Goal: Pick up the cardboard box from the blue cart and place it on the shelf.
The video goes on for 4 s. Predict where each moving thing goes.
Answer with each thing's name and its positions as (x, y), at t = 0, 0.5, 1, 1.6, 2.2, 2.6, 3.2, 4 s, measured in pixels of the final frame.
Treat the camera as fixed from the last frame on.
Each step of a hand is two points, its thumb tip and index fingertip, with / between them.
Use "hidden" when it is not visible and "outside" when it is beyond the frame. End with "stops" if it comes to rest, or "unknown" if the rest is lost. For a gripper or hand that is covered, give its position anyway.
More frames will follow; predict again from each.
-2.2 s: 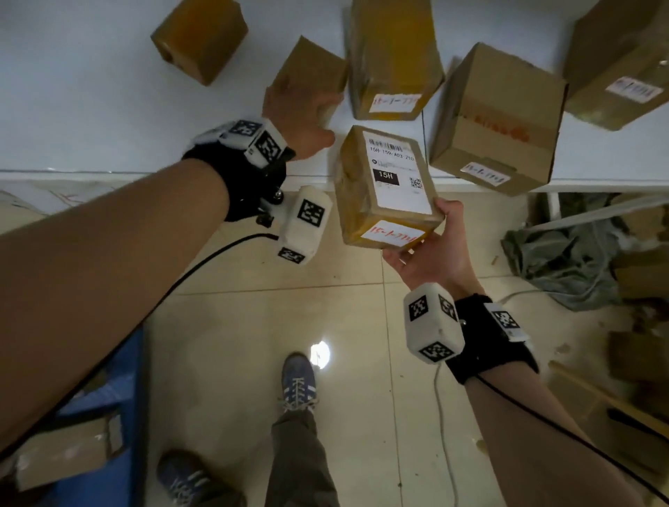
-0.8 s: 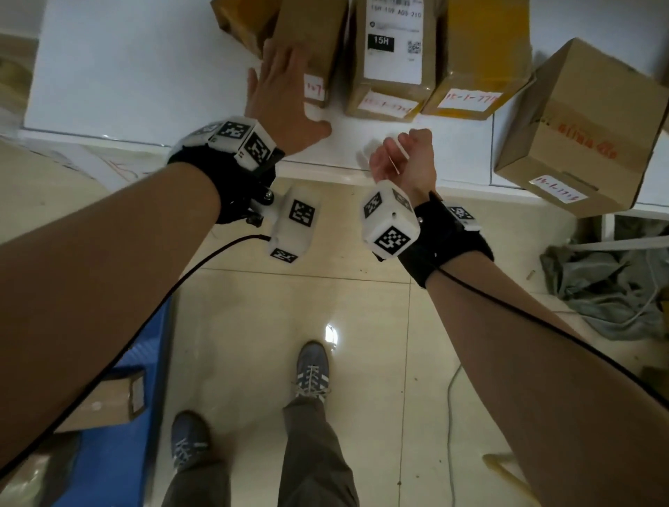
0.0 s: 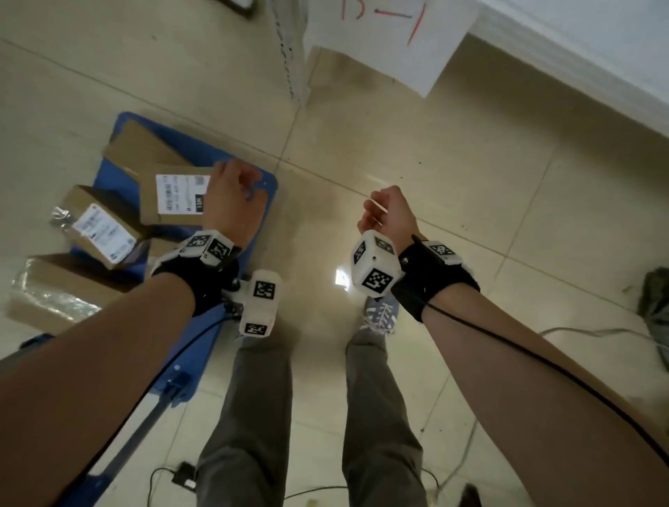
worn cardboard box labeled 15-3-7782: (180, 194) (180, 194) (204, 210) (287, 227) (345, 247) (342, 246) (353, 269) outside
left hand: (255, 190)/(251, 178) (145, 206)/(113, 204) (152, 205)/(151, 214) (231, 201)/(236, 195) (351, 252)/(297, 193) (352, 277)/(336, 206) (336, 308)/(353, 222) unknown
right hand: (375, 195)/(369, 199) (239, 194)/(235, 201) (213, 197)/(212, 207) (315, 224)/(312, 240) (369, 282)/(348, 291) (394, 240)/(381, 246) (368, 242)/(360, 268) unknown

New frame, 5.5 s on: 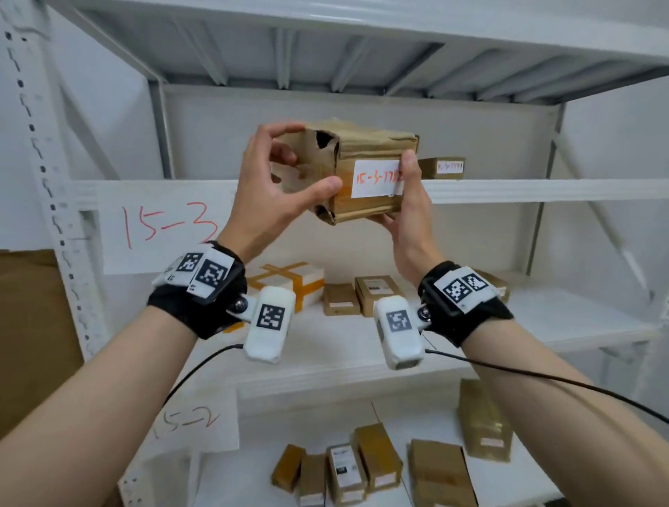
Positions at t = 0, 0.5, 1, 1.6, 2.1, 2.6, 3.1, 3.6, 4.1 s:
worn cardboard box labeled 15-3-7782: (355, 172) (317, 152) (306, 156) (295, 155) (299, 159) (299, 182) hidden hidden hidden
left hand: (331, 180)/(300, 130) (289, 147)/(272, 141) (281, 175)/(278, 168) (307, 174)/(298, 177) (300, 156)/(280, 161) (262, 215)/(260, 220) (201, 439)/(190, 455) outside outside
right hand: (407, 156)/(380, 163) (327, 147)/(342, 149) (321, 171)/(324, 176) (321, 166)/(318, 170) (320, 152)/(315, 162) (282, 202)/(278, 210) (201, 410)/(203, 422) outside outside

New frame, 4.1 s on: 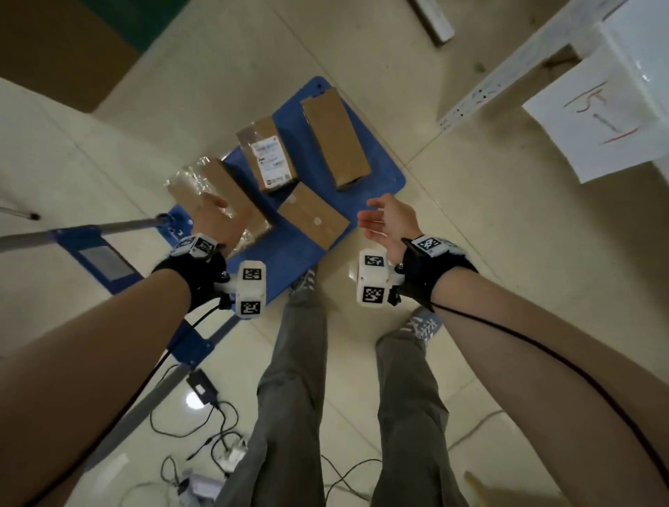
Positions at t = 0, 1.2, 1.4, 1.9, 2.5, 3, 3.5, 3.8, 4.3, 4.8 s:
large clear-taped box labeled 15-3-7780: (216, 203) (211, 198) (216, 204) (230, 243) (306, 302) (374, 329) (434, 316) (431, 320) (424, 300) (439, 302)
left hand: (250, 208)/(225, 206) (246, 224)/(231, 227) (245, 213)/(210, 221) (243, 238)/(248, 250) (293, 266)/(281, 305) (363, 304)/(354, 316) (427, 305)/(423, 317) (393, 339)/(390, 308) (402, 326)/(396, 283) (438, 296)/(416, 256)
right hand: (381, 201)/(368, 206) (314, 213)/(307, 219) (307, 217)/(305, 224) (260, 248)/(264, 253) (331, 283)/(330, 298) (400, 312)/(389, 331) (454, 312)/(466, 316) (447, 326)/(444, 316) (428, 332)/(453, 305) (447, 318)/(458, 307)

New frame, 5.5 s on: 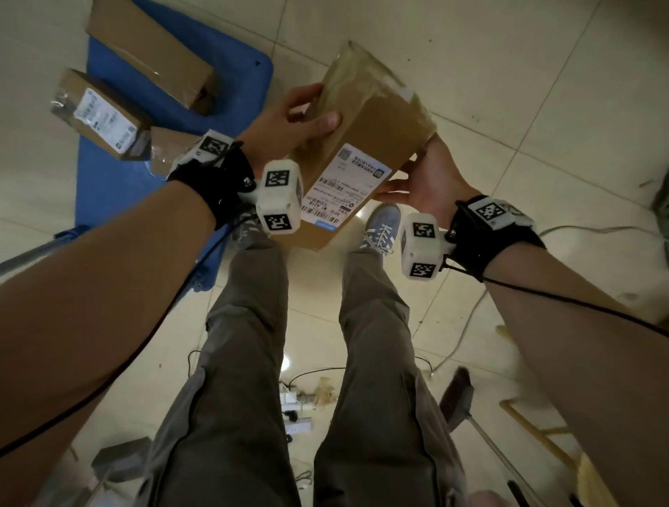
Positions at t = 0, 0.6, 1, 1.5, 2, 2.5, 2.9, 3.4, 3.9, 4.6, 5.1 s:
large clear-taped box labeled 15-3-7780: (355, 146) outside hidden hidden hidden hidden hidden hidden hidden hidden hidden
left hand: (342, 114)/(323, 87) outside unknown
right hand: (413, 122)/(384, 142) outside unknown

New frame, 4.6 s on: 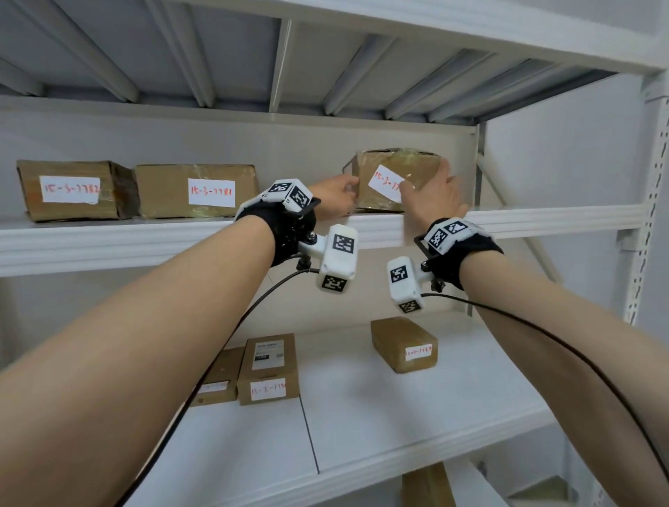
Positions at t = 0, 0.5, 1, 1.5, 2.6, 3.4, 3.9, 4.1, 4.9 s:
left hand: (351, 210)/(363, 194) (354, 207)/(359, 199) (346, 186)/(352, 188) (248, 216)/(241, 235) outside unknown
right hand: (407, 182)/(444, 162) (409, 186)/(421, 191) (391, 195)/(399, 191) (283, 218)/(293, 214) outside unknown

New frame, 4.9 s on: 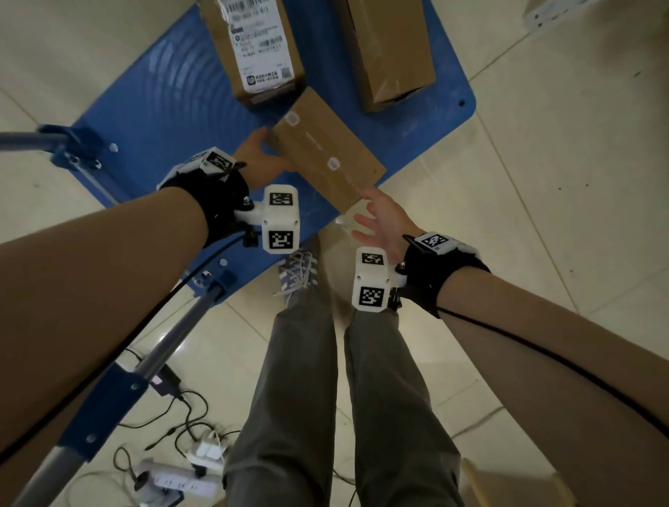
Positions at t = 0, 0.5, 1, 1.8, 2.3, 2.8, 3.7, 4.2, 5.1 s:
small Mi cardboard box labeled 15-1-7720: (326, 148) (335, 164) (358, 213) (449, 242) (468, 267) (464, 284) (657, 311) hidden hidden
left hand: (302, 158)/(269, 129) (291, 159)/(275, 152) (343, 170)/(327, 163) (513, 169)/(494, 162) (478, 227)/(463, 238) (527, 242)/(478, 232) outside unknown
right hand: (355, 192)/(355, 195) (361, 197)/(362, 206) (406, 217)/(408, 217) (453, 286)/(471, 254) (515, 257)/(461, 277) (540, 259)/(503, 266) outside unknown

